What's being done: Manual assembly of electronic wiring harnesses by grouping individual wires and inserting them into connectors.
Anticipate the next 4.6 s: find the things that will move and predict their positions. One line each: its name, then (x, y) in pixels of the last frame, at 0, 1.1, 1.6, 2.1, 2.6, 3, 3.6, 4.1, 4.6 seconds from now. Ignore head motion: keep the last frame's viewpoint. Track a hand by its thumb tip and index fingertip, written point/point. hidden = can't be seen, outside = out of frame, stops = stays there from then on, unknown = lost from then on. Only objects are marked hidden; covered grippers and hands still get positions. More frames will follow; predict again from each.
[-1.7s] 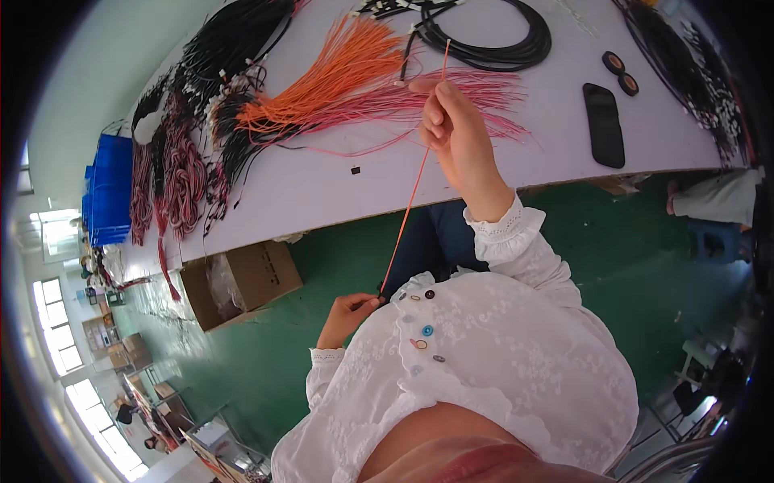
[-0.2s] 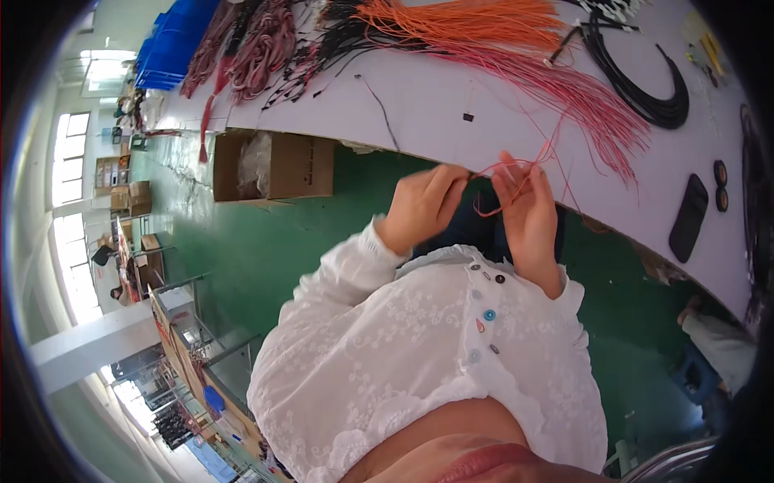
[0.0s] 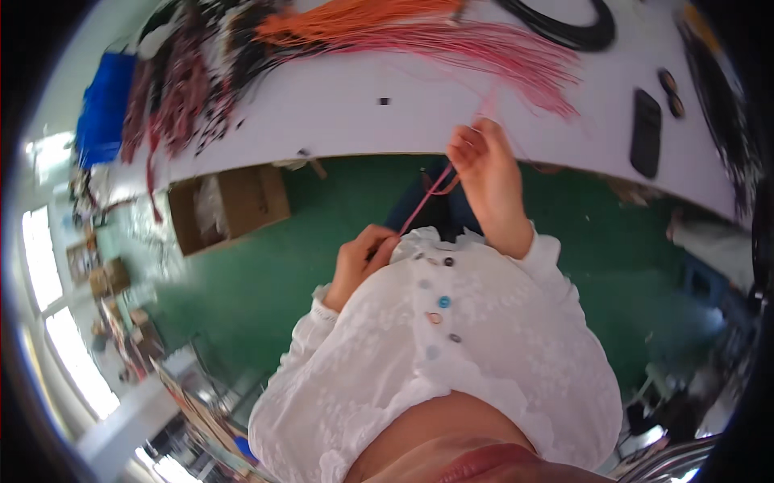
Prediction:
orange and pink wire bunch: (433, 191) (521, 189) (520, 186) (521, 185) (538, 183) (535, 183) (537, 179) (542, 177) (546, 176)
short black tube with white label: outside outside outside outside (443, 3) outside outside outside hidden
left hand: (395, 242)/(393, 239) (506, 148)/(518, 143) (517, 156)/(524, 151) (524, 93)/(526, 90) outside outside outside outside outside
right hand: (492, 127)/(477, 125) (552, 185)/(536, 190) (533, 182)/(522, 176) (556, 168)/(551, 165) (585, 167)/(578, 166) (580, 164)/(572, 162) (579, 159)/(572, 159) (581, 157)/(575, 157) (577, 165)/(572, 164)

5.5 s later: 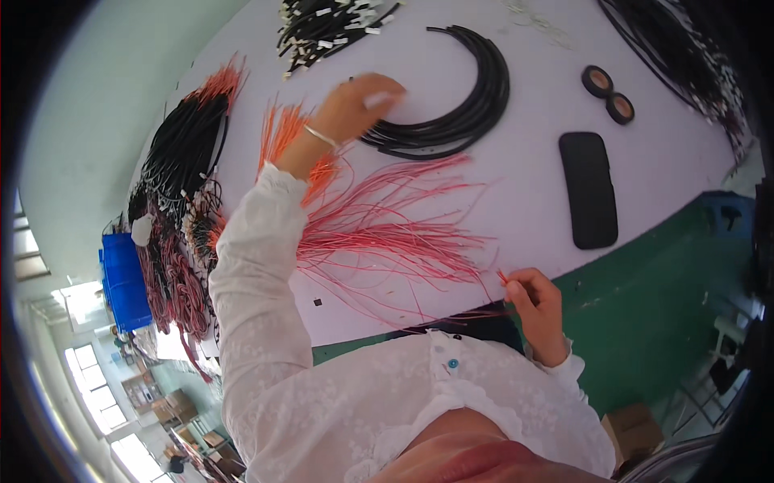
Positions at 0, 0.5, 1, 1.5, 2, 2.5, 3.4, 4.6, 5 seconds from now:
orange and pink wire bunch: (478, 315) (468, 340) (459, 356) (358, 418) (358, 406) (358, 402) (357, 411) (359, 412) (363, 406)
long black sleeve tube: hidden (436, 116) (445, 355) (363, 370) (339, 403) (340, 398) (344, 398) (348, 402) (344, 406)
left hand: (386, 94)/(391, 84) (438, 111)/(434, 102) (381, 380)/(390, 373) (350, 379)/(369, 367) (335, 409)/(337, 398) (337, 404)/(338, 393) (341, 402)/(340, 395) (344, 405)/(347, 398) (347, 408)/(343, 402)
right hand: (509, 283)/(507, 282) (507, 314)/(500, 309) (534, 296)/(520, 297) (371, 415)/(367, 411) (374, 408)/(366, 407) (375, 405)/(367, 403) (382, 413)/(371, 418) (379, 409)/(368, 413) (380, 409)/(373, 405)

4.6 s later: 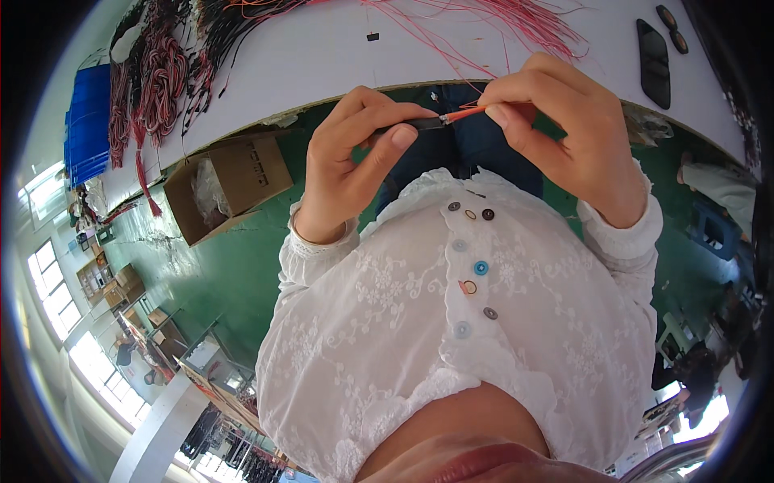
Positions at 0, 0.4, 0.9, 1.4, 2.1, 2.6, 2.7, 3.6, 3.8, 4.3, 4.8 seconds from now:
orange and pink wire bunch: (467, 112) (467, 112) (464, 113) (455, 117) (466, 123) (465, 134) (467, 135) (517, 131) (518, 134) (501, 111) (500, 109)
long black sleeve tube: (422, 123) (422, 120) (422, 119) (419, 119) (426, 127) (420, 147) (422, 149) (442, 128) (445, 133) (445, 136) (442, 143)
left hand: (410, 132)/(424, 115) (420, 132)/(433, 102) (424, 128)/(439, 100) (419, 128)/(433, 103) (429, 138)/(443, 113) (447, 145)/(457, 112) (448, 146)/(459, 117) (443, 139)/(453, 115) (443, 141)/(455, 119) (443, 144)/(451, 122) (436, 150)/(447, 137)
right hand: (504, 108)/(497, 101) (497, 116)/(488, 108) (481, 121)/(474, 107) (481, 130)/(474, 110) (491, 133)/(481, 114) (482, 141)/(468, 135) (481, 142)/(468, 133) (488, 138)/(485, 130) (489, 140)/(488, 132) (490, 152)/(489, 140) (491, 160)/(479, 147)

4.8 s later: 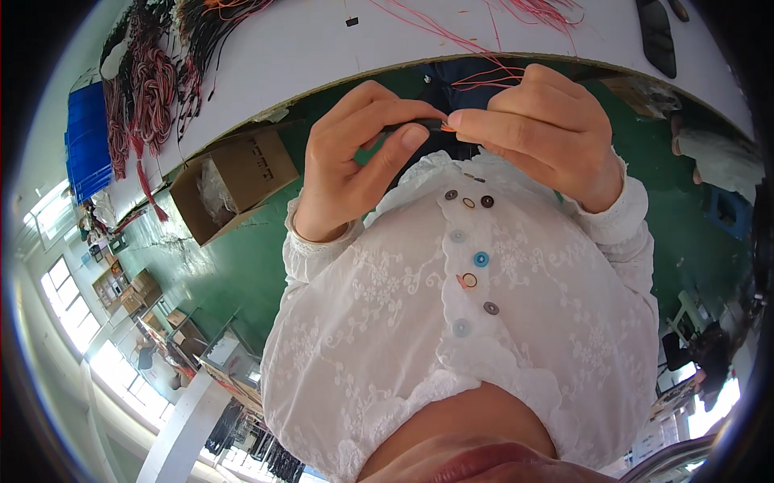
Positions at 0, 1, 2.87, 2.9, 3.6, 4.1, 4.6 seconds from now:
orange and pink wire bunch: (484, 82) (485, 98) hidden hidden (390, 117) (400, 116) (386, 123)
long black sleeve tube: (424, 124) (430, 147) hidden hidden hidden (371, 129) (371, 130)
left hand: (419, 133)/(429, 117) (427, 143)/(439, 136) (439, 136)/(438, 128) (435, 134)/(436, 125) (373, 127)/(372, 113) (378, 127)/(375, 116) (372, 127)/(364, 123)
right hand: (480, 139)/(461, 125) (482, 140)/(462, 136) (442, 98)/(416, 71) (441, 97)/(414, 71) (414, 113)/(415, 101) (433, 110)/(428, 95) (416, 118)/(412, 99)

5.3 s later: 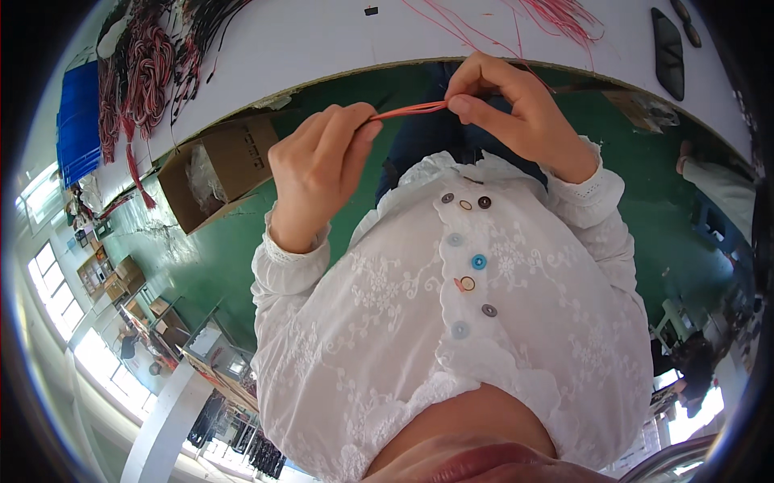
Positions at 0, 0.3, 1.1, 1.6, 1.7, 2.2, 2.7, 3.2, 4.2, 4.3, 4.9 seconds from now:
orange and pink wire bunch: (411, 110) (400, 116) (439, 101) (467, 91) (473, 89) (338, 113) (456, 115) (620, 137) hidden hidden hidden
long black sleeve tube: (365, 121) (376, 124) (403, 132) (404, 108) (415, 106) (372, 197) (383, 213) (500, 184) hidden hidden hidden
left hand: (376, 120)/(368, 116) (389, 126)/(380, 119) (393, 137)/(397, 130) (400, 123)/(403, 111) (392, 122)/(396, 110) (318, 158)/(330, 142) (284, 175)/(264, 170) (466, 199)/(451, 197) unknown
right hand: (451, 101)/(449, 97) (445, 113)/(440, 104) (435, 131)/(429, 116) (439, 116)/(433, 98) (441, 110)/(437, 96) (486, 90)/(480, 100) (455, 132)/(444, 139) (616, 143)/(602, 136) outside (574, 4)/(557, 6) (587, 42)/(566, 41)

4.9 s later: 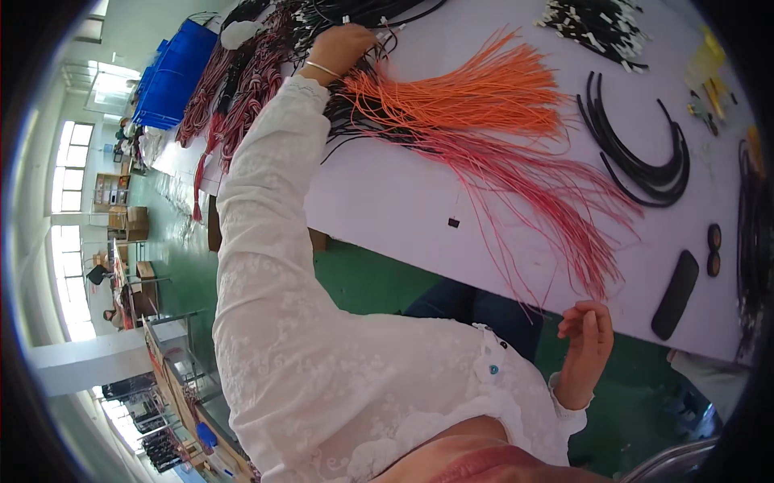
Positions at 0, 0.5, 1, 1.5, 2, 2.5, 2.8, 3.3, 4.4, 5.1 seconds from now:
orange and pink wire bunch: (377, 75) (424, 294) (405, 276) (401, 282) (406, 289) (427, 302) (415, 308) (475, 298) (539, 398) (520, 382)
left hand: (361, 51)/(370, 47) (380, 338)/(377, 339) (359, 340)/(364, 344) (367, 336)/(369, 339) (351, 303)/(354, 299) (364, 210)/(363, 205) (365, 337)/(370, 334) (360, 334)/(364, 337) (583, 296)/(598, 287) (559, 358)/(569, 354)
right hand: (595, 310)/(581, 303) (450, 208)/(420, 210) (421, 154)/(409, 155) (440, 173)/(426, 178) (456, 196)/(438, 196) (448, 245)/(436, 247) (475, 238)/(465, 239) (585, 277)/(573, 275) (594, 409)/(580, 416) (526, 387)/(515, 392)

